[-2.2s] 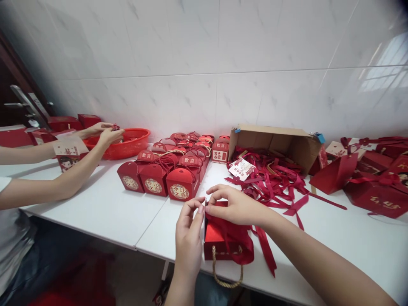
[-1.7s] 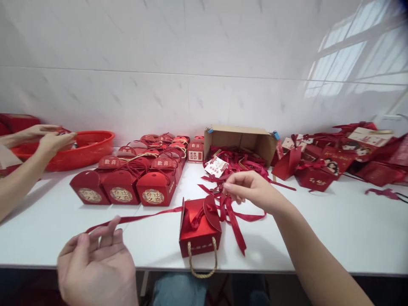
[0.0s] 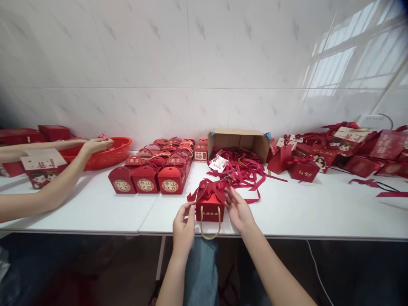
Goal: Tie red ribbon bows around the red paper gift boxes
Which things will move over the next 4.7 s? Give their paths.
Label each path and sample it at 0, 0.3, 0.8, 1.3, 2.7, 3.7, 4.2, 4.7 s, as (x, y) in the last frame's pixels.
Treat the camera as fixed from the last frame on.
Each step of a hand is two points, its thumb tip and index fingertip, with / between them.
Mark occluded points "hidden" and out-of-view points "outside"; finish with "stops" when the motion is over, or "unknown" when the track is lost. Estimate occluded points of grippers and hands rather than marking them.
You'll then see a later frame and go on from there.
red gift box with gold rope handle: (210, 204) (215, 208) (219, 217) stops
red satin ribbon: (209, 189) (211, 193) (211, 191) (213, 189) (217, 180) (225, 162) (214, 173) (218, 179)
left hand: (195, 204)/(195, 204) (202, 204)/(200, 197) (178, 185)/(183, 183) (168, 197)/(167, 197) (211, 134)/(212, 129) (229, 148)/(217, 134) (211, 156)/(211, 150) (182, 167)/(180, 153)
right hand: (230, 188)/(228, 186) (228, 189)/(225, 187) (239, 179)/(235, 182) (249, 186)/(253, 189) (231, 134)/(227, 133) (225, 141)/(221, 150) (225, 165)/(215, 169) (255, 171)/(249, 176)

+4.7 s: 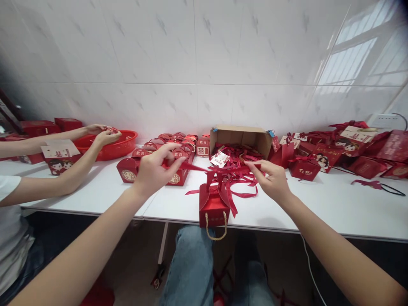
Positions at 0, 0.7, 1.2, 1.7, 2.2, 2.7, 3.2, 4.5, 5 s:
red gift box with gold rope handle: (214, 207) (214, 207) (214, 207) (210, 207) (211, 210) (211, 210) (211, 210) (201, 214) (202, 215)
red satin ribbon: (215, 173) (213, 194) (214, 196) (214, 196) (218, 191) (213, 187) (205, 194) stops
left hand: (182, 160)/(181, 147) (202, 195)/(195, 188) (205, 198)/(193, 207) (199, 195)/(193, 196) (215, 183)/(214, 184) (206, 188)/(207, 174) (202, 194)/(201, 204) (206, 195)/(204, 185) (203, 195)/(203, 195)
right hand: (250, 167)/(245, 171) (226, 190)/(225, 189) (224, 195)/(237, 201) (232, 189)/(232, 196) (221, 187)/(224, 183) (215, 186)/(213, 190) (211, 187)/(210, 190) (202, 189)/(204, 202) (205, 191)/(211, 189)

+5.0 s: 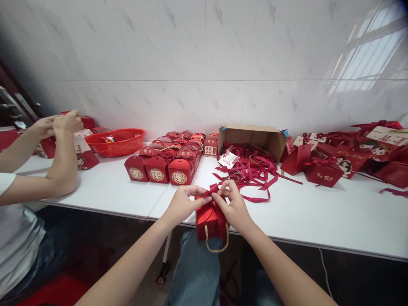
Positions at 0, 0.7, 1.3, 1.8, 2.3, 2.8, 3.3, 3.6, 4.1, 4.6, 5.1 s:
red satin ribbon: (214, 197) (212, 200) (213, 200) (214, 203) (216, 199) (206, 206) (206, 209) (206, 210) (215, 201) (220, 201) (223, 198)
left hand: (212, 198)/(212, 198) (207, 196)/(211, 197) (211, 202)/(213, 197) (206, 203)/(212, 202) (207, 198)/(213, 198) (202, 196)/(208, 199) (205, 204)/(206, 206) (208, 194)/(202, 199) (216, 194)/(208, 202) (220, 200)/(199, 199) (221, 198)/(199, 198)
right hand: (214, 194)/(221, 192) (213, 198)/(212, 202) (213, 194)/(210, 203) (223, 199)/(218, 195) (222, 198)/(213, 185) (226, 200)/(206, 202) (224, 205)/(206, 207) (225, 209)/(207, 211) (227, 198)/(223, 194) (231, 193)/(238, 188) (235, 192)/(243, 188)

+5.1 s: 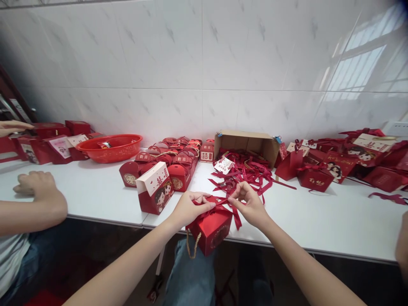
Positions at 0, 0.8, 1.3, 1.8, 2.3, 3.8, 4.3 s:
red gift box with gold rope handle: (210, 228) (211, 228) (199, 236) (278, 186) (350, 196) stops
red satin ribbon: (218, 204) (211, 214) (198, 228) (290, 170) (361, 183) stops
red and white gift box with cartoon couple: (155, 189) (155, 189) (155, 189) (155, 189) (155, 189) (200, 190) (192, 196)
left hand: (216, 204)/(193, 204) (187, 189)/(193, 191) (199, 206)/(196, 203) (195, 201)/(193, 201) (196, 201)/(193, 202) (196, 181)/(191, 181) (186, 194)/(182, 197)
right hand: (229, 198)/(237, 194) (233, 249)/(221, 194) (218, 236)/(214, 219) (281, 200)/(292, 208) (269, 217)/(264, 208) (269, 215)/(267, 210) (230, 184)/(228, 185)

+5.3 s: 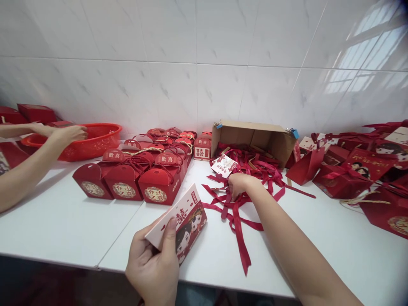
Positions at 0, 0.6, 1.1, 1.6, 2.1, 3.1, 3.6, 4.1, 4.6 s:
red and white gift box with cartoon couple: (182, 225) (187, 227) (203, 197) (196, 175) (196, 175) (204, 190) (207, 204) (205, 208) (204, 208)
dark red ribbon piece: (229, 194) (235, 169) (231, 162) (246, 215) (222, 227) (234, 201) (236, 180) (208, 186) (209, 191)
left hand: (171, 221)/(162, 225) (176, 221)/(166, 224) (199, 190)/(194, 193) (225, 217)/(242, 199) (211, 221)/(222, 219) (206, 191)/(184, 170) (202, 190)/(202, 189) (202, 188)/(203, 191) (210, 198)/(205, 194)
right hand: (236, 204)/(234, 196) (231, 172)/(235, 168) (232, 168)/(237, 160) (248, 217)/(260, 214) (222, 222)/(233, 232) (234, 205)/(236, 203) (217, 196)/(221, 198) (209, 189)/(208, 193) (202, 191)/(216, 185)

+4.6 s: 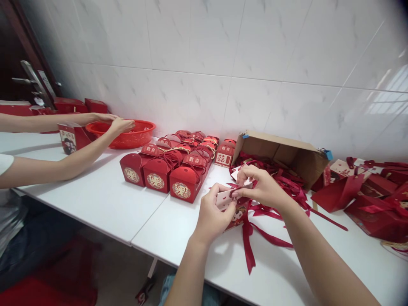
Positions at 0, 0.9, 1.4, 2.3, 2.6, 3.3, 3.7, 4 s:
red and white gift box with cartoon couple: (232, 208) (225, 199) (228, 196) (228, 200) stops
dark red ribbon piece: (237, 194) (232, 181) (249, 172) (251, 198) (250, 196) (248, 196) (248, 195) (250, 200)
left hand: (236, 201)/(232, 197) (221, 188)/(214, 194) (233, 196)/(228, 199) (239, 203)/(237, 202) (237, 200)/(233, 200) (237, 200)/(235, 200) stops
right hand: (231, 193)/(244, 190) (233, 190)/(248, 195) (257, 172)/(253, 171) (251, 195)/(236, 192) (247, 193)/(237, 190) (248, 194)/(232, 194) (246, 192)/(236, 195) (252, 198)/(235, 199)

